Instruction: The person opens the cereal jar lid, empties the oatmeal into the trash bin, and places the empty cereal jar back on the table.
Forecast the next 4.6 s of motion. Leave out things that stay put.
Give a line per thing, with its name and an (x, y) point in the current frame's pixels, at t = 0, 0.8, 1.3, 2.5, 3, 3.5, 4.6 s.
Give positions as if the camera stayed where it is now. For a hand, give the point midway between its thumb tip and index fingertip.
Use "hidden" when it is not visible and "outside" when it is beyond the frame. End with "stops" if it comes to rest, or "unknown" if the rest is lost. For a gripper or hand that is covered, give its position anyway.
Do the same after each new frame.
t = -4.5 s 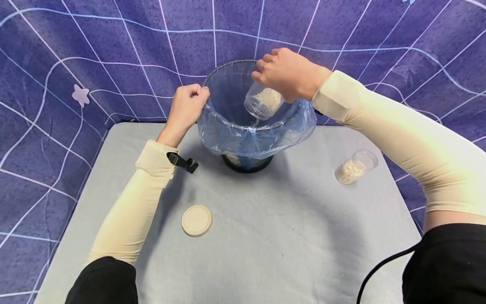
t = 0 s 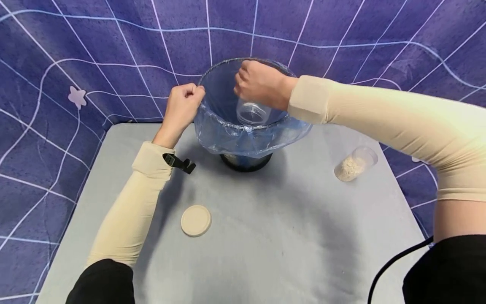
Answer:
clear plastic cereal jar: hidden (255, 88) (257, 85) (260, 80) (259, 74) (285, 83) (274, 214)

